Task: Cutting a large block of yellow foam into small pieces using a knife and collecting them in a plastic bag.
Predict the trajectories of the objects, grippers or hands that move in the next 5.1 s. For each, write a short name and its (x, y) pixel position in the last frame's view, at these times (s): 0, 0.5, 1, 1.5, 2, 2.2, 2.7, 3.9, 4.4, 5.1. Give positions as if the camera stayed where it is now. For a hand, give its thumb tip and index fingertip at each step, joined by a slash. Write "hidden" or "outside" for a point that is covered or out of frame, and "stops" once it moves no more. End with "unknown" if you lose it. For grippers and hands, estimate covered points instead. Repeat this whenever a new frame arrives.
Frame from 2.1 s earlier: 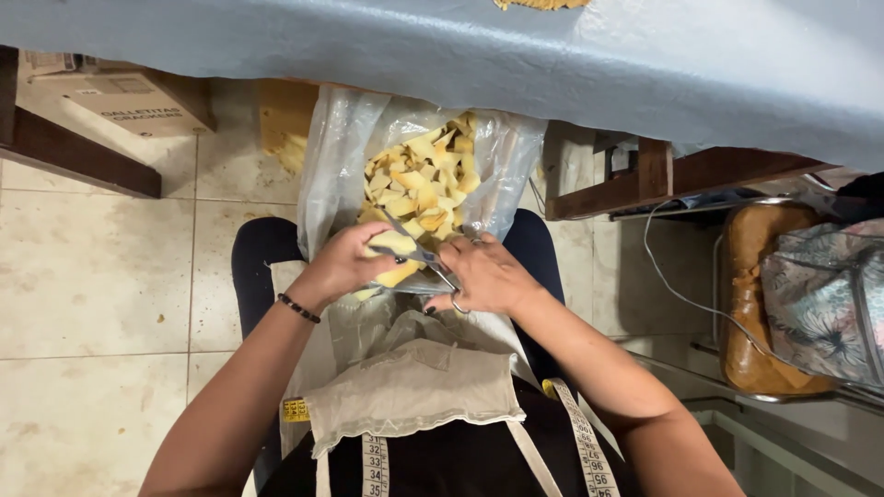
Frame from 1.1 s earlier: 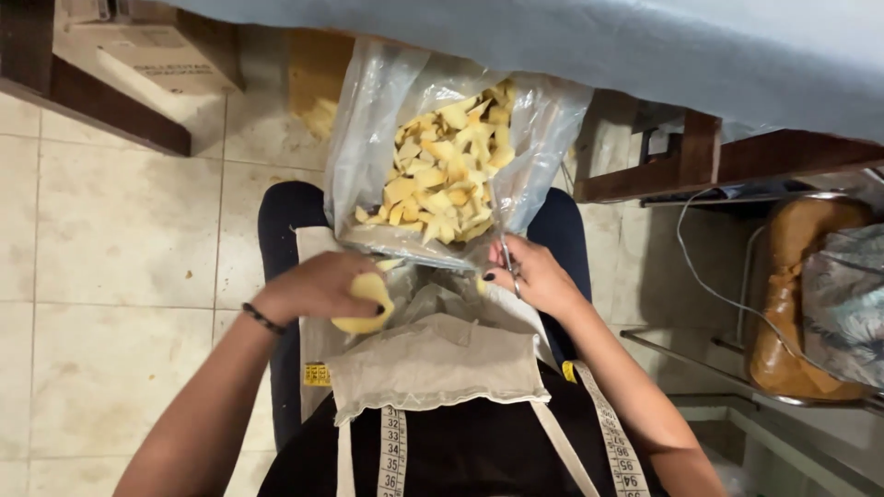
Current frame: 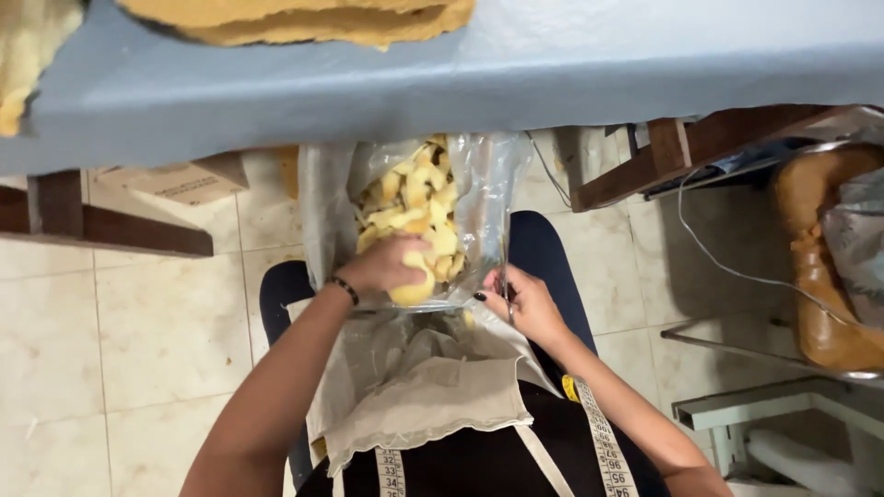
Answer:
metal scissors: (506, 273) (500, 264) (491, 281) (431, 305) (422, 290) (425, 288) (435, 301) (441, 277) (425, 294) (436, 273)
small yellow foam chunk: (412, 280) (397, 231) (363, 249) (378, 287) (382, 279) (379, 279) (377, 273) (374, 273) (381, 278) (366, 268)
left hand: (425, 280)/(430, 244) (424, 224)/(404, 199) (372, 254)/(364, 213) (380, 282)/(380, 252) (381, 273)/(371, 251) (379, 273)/(369, 252) (375, 282)/(359, 246) (371, 277)/(357, 250) (382, 277)/(372, 248) (362, 269)/(357, 241)
right hand: (480, 297)/(487, 285) (478, 292)/(486, 280) (470, 309)/(479, 295) (427, 356)/(435, 321) (420, 337)/(442, 323) (422, 333)/(445, 325) (430, 350)/(440, 302) (447, 329)/(454, 316) (427, 345)/(437, 319) (440, 319)/(453, 314)

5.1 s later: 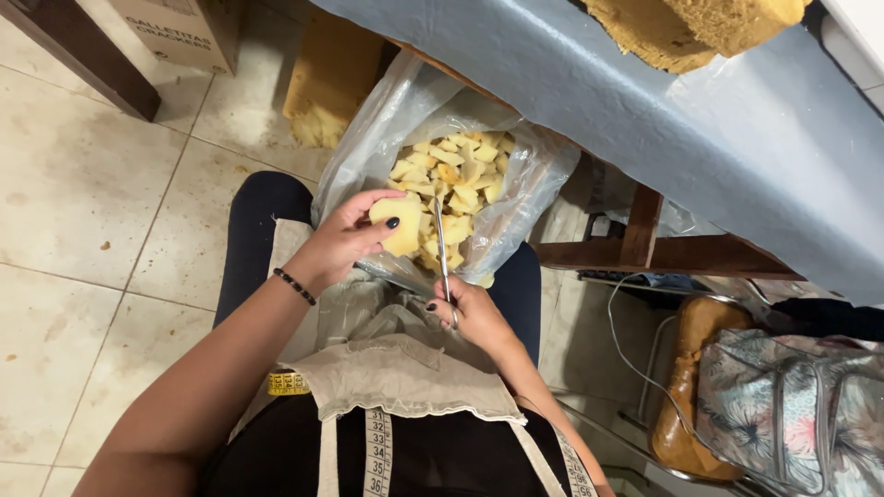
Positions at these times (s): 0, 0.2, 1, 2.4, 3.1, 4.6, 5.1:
metal scissors: (443, 260) (447, 273) (431, 261) (438, 256) (427, 258) (423, 257) (433, 260)
small yellow foam chunk: (396, 224) (399, 226) (411, 234) (401, 221) (402, 231) (405, 227) (395, 213)
left hand: (397, 223)/(396, 193) (399, 223)/(392, 198) (417, 240)/(405, 205) (410, 232)/(392, 193) (411, 237)/(408, 212) (412, 230)/(406, 204) (401, 214)/(384, 189)
right hand: (428, 303)/(441, 303) (431, 314)/(430, 301) (411, 298)/(432, 297) (420, 289)/(437, 292) (409, 299)/(431, 293) (405, 297)/(424, 295) (417, 292)/(428, 289)

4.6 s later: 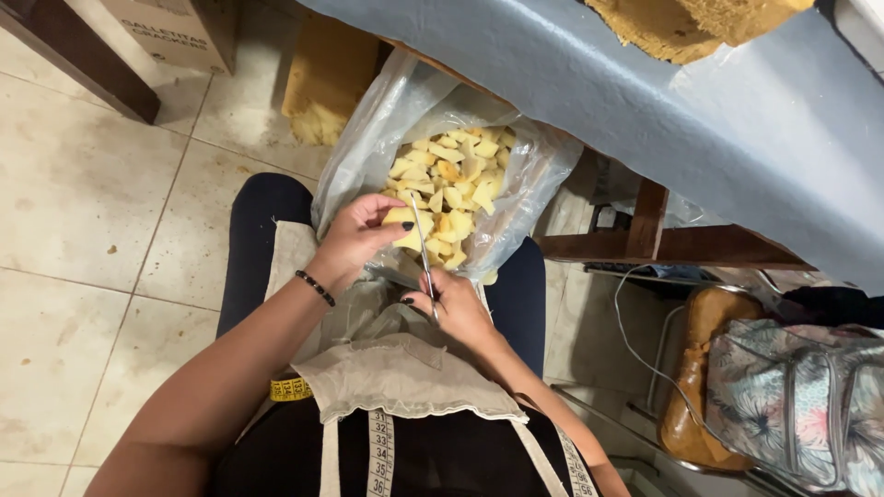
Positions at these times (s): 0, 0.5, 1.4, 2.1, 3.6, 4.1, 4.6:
left hand: (412, 230)/(405, 203) (401, 213)/(383, 188) (401, 217)/(390, 197) (403, 235)/(407, 218) (401, 227)/(388, 194) (398, 233)/(378, 204) (403, 228)/(387, 203)
right hand: (407, 296)/(426, 294) (419, 291)/(431, 288) (409, 293)/(431, 290) (410, 299)/(440, 272) (419, 290)/(432, 285) (410, 290)/(438, 280) (419, 290)/(439, 290)

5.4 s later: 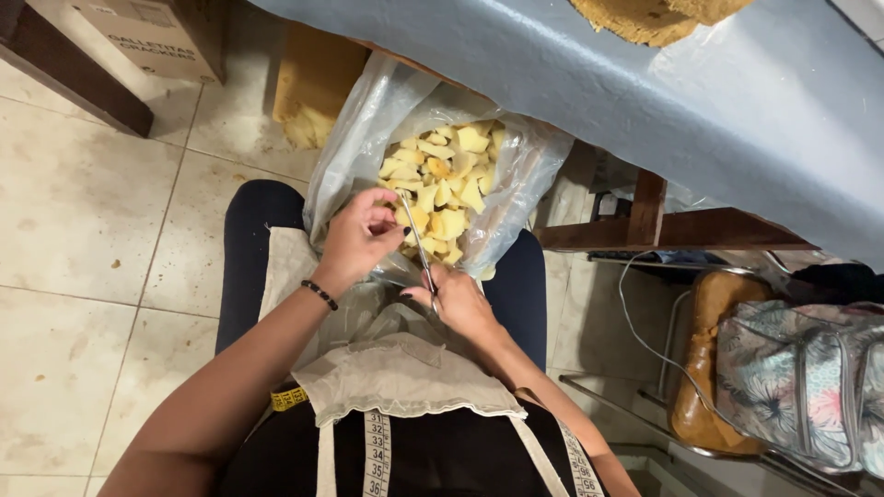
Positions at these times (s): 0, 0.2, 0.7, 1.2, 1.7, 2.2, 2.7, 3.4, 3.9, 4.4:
metal scissors: (421, 253) (428, 250) (440, 269) (422, 254) (424, 269) (416, 252) (496, 267) (509, 232) (504, 228) (505, 219)
small yellow foam chunk: (402, 218) (401, 218) (398, 218) (402, 220) (402, 220) (401, 222) (419, 181) hidden hidden hidden
left hand: (403, 233)/(394, 197) (402, 234)/(398, 200) (392, 228)/(385, 202) (403, 232)/(402, 215) (400, 223)/(391, 211) (399, 225)/(397, 212) (421, 191)/(414, 169) (444, 143)/(442, 133) (454, 141)/(471, 115) (435, 222)/(445, 216)
right hand: (406, 292)/(429, 290) (413, 289)/(431, 289) (422, 307)/(425, 289) (408, 292)/(427, 288) (413, 306)/(421, 293) (404, 294)/(422, 291) (475, 293)/(472, 280) (484, 237)/(503, 232) (480, 233)/(493, 226) (484, 229)/(493, 227)

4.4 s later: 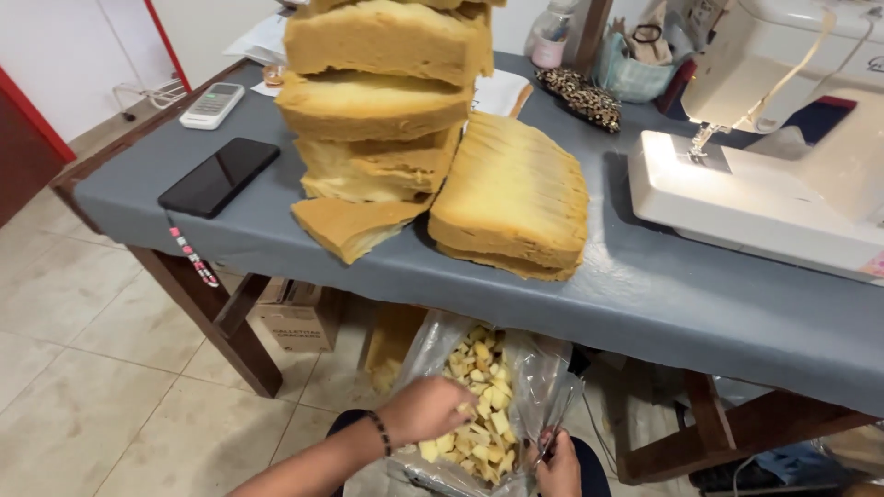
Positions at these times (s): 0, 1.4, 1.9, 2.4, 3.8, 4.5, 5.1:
large yellow foam slab: hidden outside outside outside (466, 437) (474, 415) (439, 425)
left hand: (466, 413)/(476, 410) outside outside (302, 23)/outside (437, 462)/(431, 420) (454, 476)/(462, 453) (420, 453)/(411, 424)

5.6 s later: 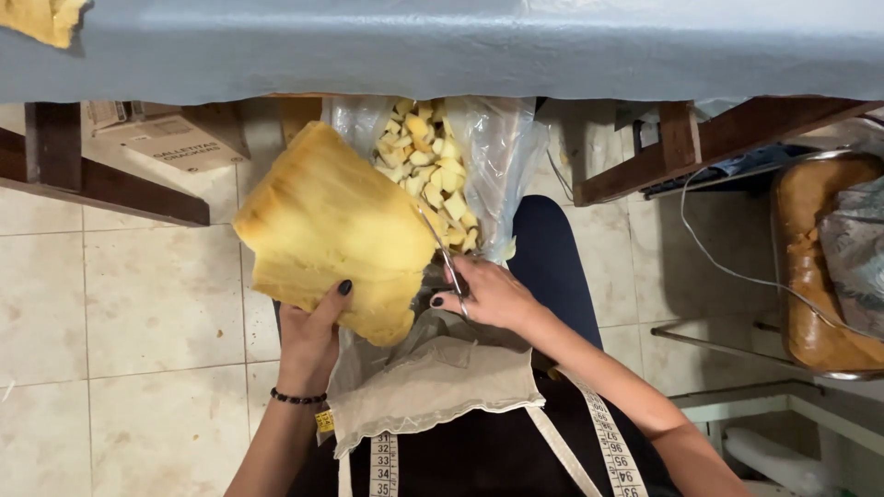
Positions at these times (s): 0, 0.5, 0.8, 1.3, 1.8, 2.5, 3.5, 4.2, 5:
metal scissors: (447, 260) (439, 252) (449, 252) (440, 253) (444, 253) (442, 250) (438, 255) (475, 256) (499, 211)
large yellow foam slab: (336, 232) (331, 232) (324, 233) (336, 239) (334, 236) (342, 237) (343, 242) (343, 236) (375, 227)
left hand: (350, 276)/(323, 251) (343, 274)/(318, 249) (332, 277)/(309, 252) (348, 278)/(325, 253) (341, 278)/(319, 253) (357, 286)/(333, 252) (347, 280)/(334, 254) (354, 294)/(311, 262) (333, 287)/(320, 256)
right hand: (433, 300)/(450, 282) (432, 292)/(451, 289) (442, 293)/(456, 289) (436, 306)/(447, 295) (436, 295)/(455, 296) (435, 294)/(461, 280) (440, 301)/(445, 295) (475, 264)/(464, 291) (461, 245)/(464, 239)

